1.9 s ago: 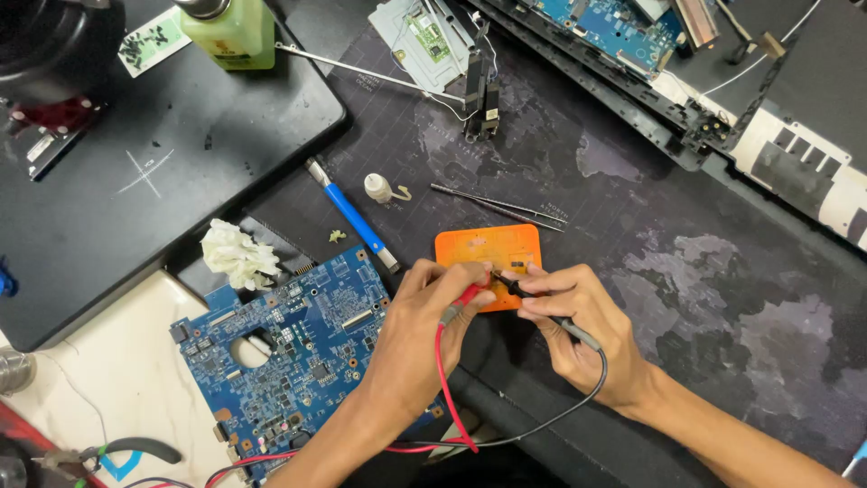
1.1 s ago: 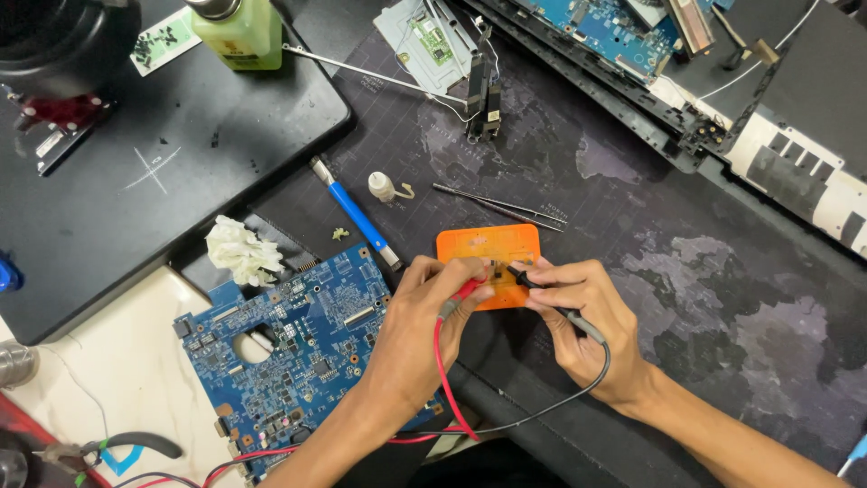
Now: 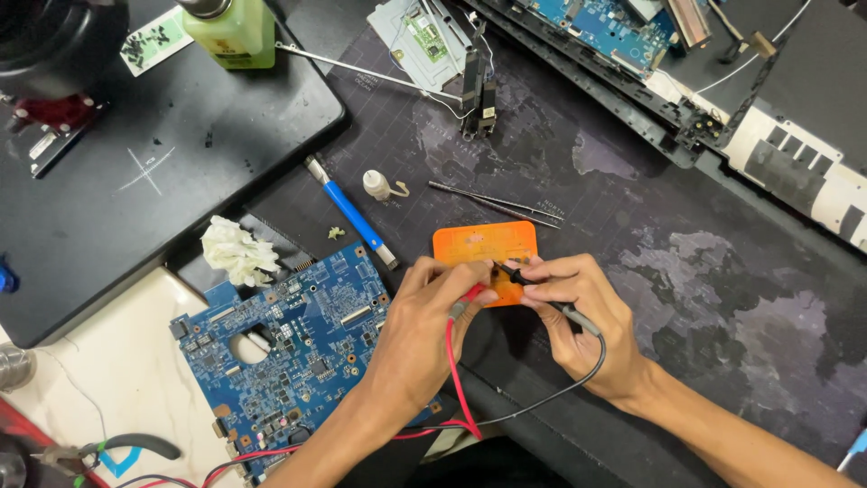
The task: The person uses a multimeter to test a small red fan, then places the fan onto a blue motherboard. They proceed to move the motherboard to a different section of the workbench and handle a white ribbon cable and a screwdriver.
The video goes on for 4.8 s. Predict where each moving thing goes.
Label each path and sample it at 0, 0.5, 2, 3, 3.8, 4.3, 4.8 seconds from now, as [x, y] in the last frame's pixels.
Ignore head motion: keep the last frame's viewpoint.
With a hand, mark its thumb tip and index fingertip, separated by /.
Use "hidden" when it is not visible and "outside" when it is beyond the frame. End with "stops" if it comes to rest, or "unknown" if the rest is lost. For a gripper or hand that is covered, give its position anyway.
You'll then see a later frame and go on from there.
red multimeter probe: [469, 297] [472, 297] [181, 232] [46, 432] stops
black multimeter probe: [543, 294] [547, 296] [205, 236] [31, 412] stops
loose blue motherboard: [303, 351] [303, 351] [303, 351] [297, 392] [295, 396] [289, 397] [272, 403]
small red fan module: [57, 117] [57, 117] [57, 117] [57, 117] [57, 117] [26, 94] [105, 246]
left hand: [491, 303]/[487, 273] [491, 304]/[490, 273] outside outside [181, 404]/[136, 338] [166, 408]/[108, 344] [16, 417]/outside
right hand: [530, 299]/[535, 288] [530, 296]/[538, 289] [35, 356]/[87, 336] [190, 415]/[148, 363] [245, 387]/[197, 319] [24, 124]/outside [58, 299]/[16, 244]

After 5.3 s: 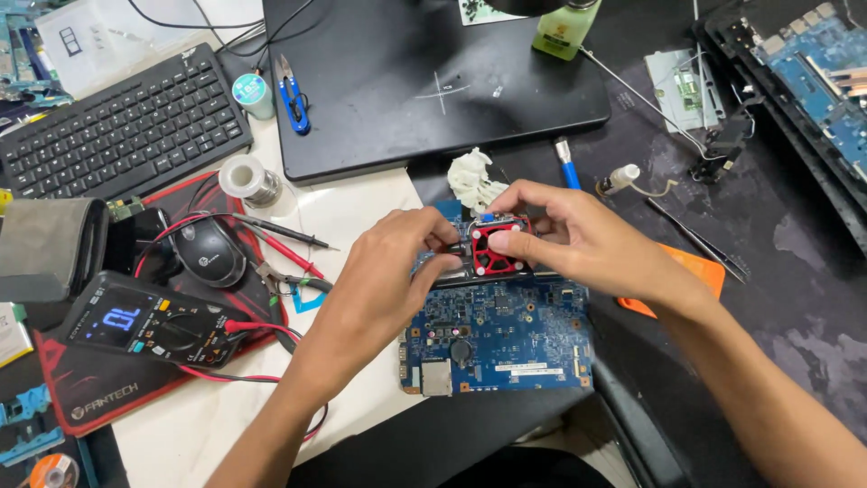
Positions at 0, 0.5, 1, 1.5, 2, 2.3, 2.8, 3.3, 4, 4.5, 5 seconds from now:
small red fan module: [496, 251] [507, 257] [488, 254] [495, 247] [485, 254] [483, 255] [485, 253] [486, 252] [484, 252] [484, 252] [503, 232]
left hand: [457, 258]/[447, 237] [468, 268]/[459, 247] [458, 265]/[446, 264] [458, 267]/[449, 245] [447, 252]/[443, 240] [449, 259]/[440, 247] [448, 256]/[438, 250] [447, 257]/[440, 251] [446, 264]/[436, 257] [446, 266]/[436, 256] [454, 252]/[456, 242]
right hand: [494, 247]/[483, 227] [506, 251]/[499, 244] [490, 315]/[478, 225] [491, 295]/[485, 225] [479, 295]/[479, 235] [478, 308]/[477, 230] [501, 308]/[497, 217] [504, 307]/[496, 216] [493, 304]/[485, 228] [493, 300]/[482, 228] [509, 272]/[503, 215]

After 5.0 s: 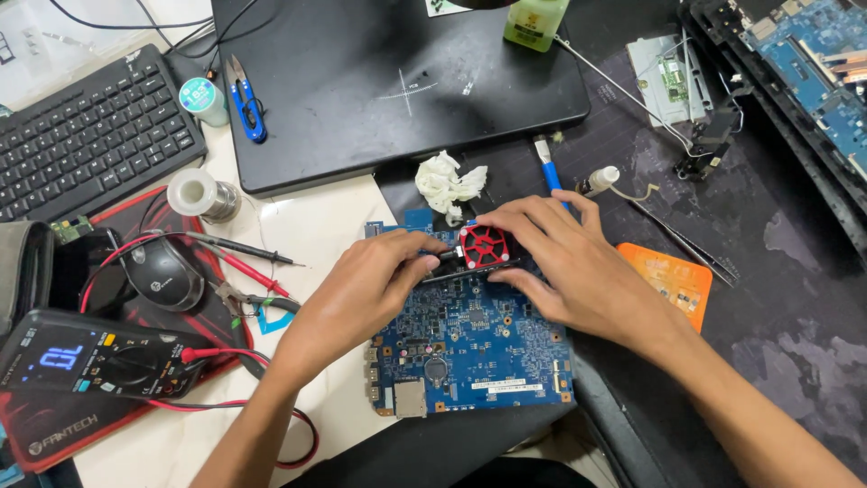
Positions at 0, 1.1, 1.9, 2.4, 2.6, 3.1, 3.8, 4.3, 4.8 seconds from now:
small red fan module: [484, 247] [461, 275] [464, 277] [456, 270] stops
left hand: [435, 265]/[437, 253] [424, 285]/[417, 277] [433, 273]/[422, 268] [515, 315]/[502, 304] [601, 394]/[599, 389] outside outside outside [526, 376]/[525, 362]
right hand: [495, 284]/[486, 223] [471, 313]/[463, 248] [648, 120]/[640, 107] [611, 155]/[585, 142] [663, 195]/[666, 177] outside outside outside [584, 352]/[576, 301]

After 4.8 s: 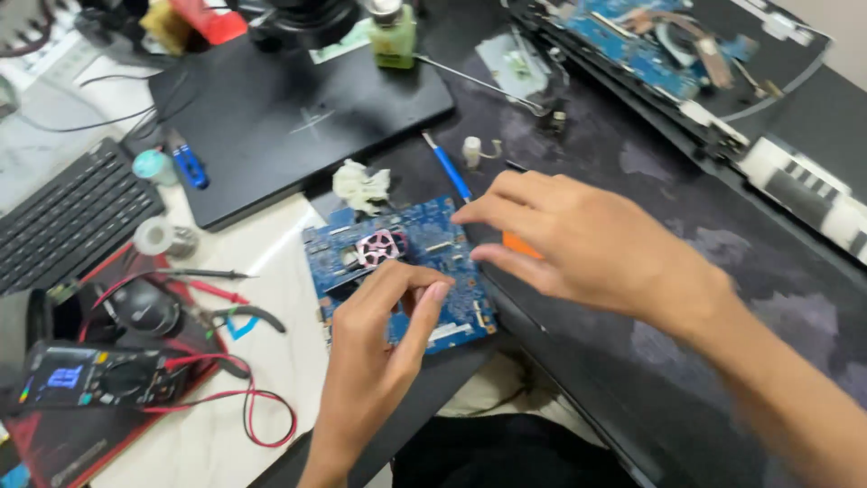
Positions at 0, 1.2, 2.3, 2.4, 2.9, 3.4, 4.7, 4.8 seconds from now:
left hand: [440, 288]/[440, 280] [346, 277]/[333, 264] [344, 251]/[338, 252] [341, 255]/[339, 260] [354, 261]/[349, 264] [358, 262]/[346, 265] [349, 267]/[345, 266] [350, 270]/[343, 265]
right hand: [483, 260]/[466, 221] [385, 285]/[360, 233] [390, 283]/[360, 233] [389, 279]/[360, 227] [391, 276]/[356, 226] [386, 279]/[354, 228] [380, 282]/[357, 231] [376, 283]/[358, 230]

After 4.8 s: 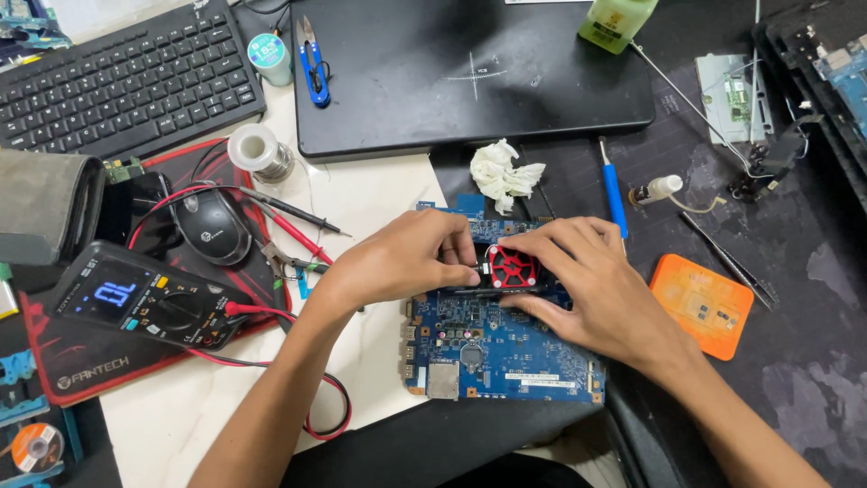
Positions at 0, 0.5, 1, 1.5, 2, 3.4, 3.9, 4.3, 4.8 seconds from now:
small red fan module: [512, 267] [512, 268] [510, 267] [545, 234] [511, 265] [514, 265] [543, 233] [542, 236] [517, 270]
left hand: [473, 279]/[462, 267] [474, 281]/[460, 267] [473, 281]/[458, 265] [499, 241]/[497, 229] [490, 230]/[481, 231] stops
right hand: [506, 310]/[509, 245] [506, 310]/[507, 247] [508, 312]/[507, 246] [536, 274]/[539, 213] [507, 307]/[506, 247] [507, 308]/[508, 244] [532, 273]/[541, 212] [532, 275]/[539, 215] [513, 312]/[513, 249]

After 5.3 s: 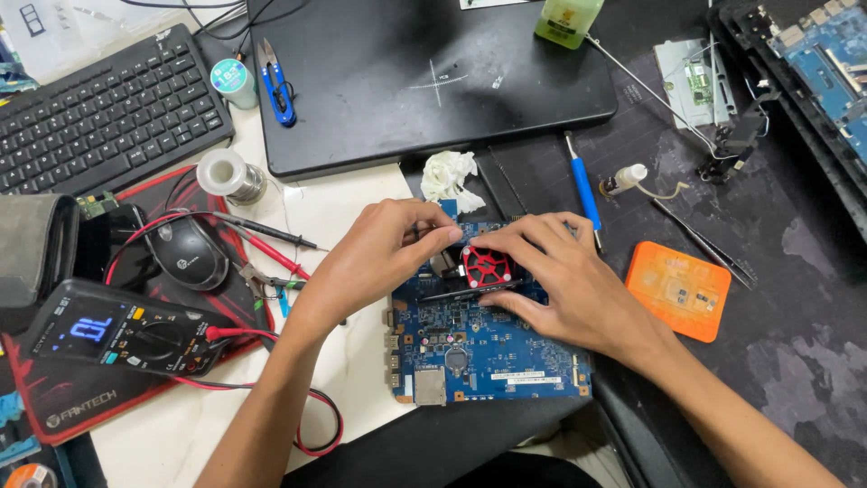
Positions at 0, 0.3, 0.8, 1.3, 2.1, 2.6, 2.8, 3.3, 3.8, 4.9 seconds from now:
small red fan module: [486, 264] [510, 236] [514, 230] [514, 230] [501, 254] [486, 269] [485, 268] [485, 268] [486, 267] [497, 265]
left hand: [456, 234]/[450, 236] [456, 232]/[448, 236] [459, 233]/[450, 237] [459, 234]/[449, 240] [455, 232]/[447, 236] [454, 254]/[445, 254] [455, 274]/[441, 269] [458, 285]/[442, 278] [464, 270]/[442, 268] [463, 233]/[467, 222]
right hand: [487, 309]/[479, 245] [502, 277]/[499, 219] [507, 272]/[506, 209] [506, 271]/[505, 209] [500, 293]/[493, 232] [489, 313]/[476, 248] [489, 313]/[478, 247] [487, 312]/[478, 246] [486, 312]/[478, 246] [497, 309]/[484, 246]

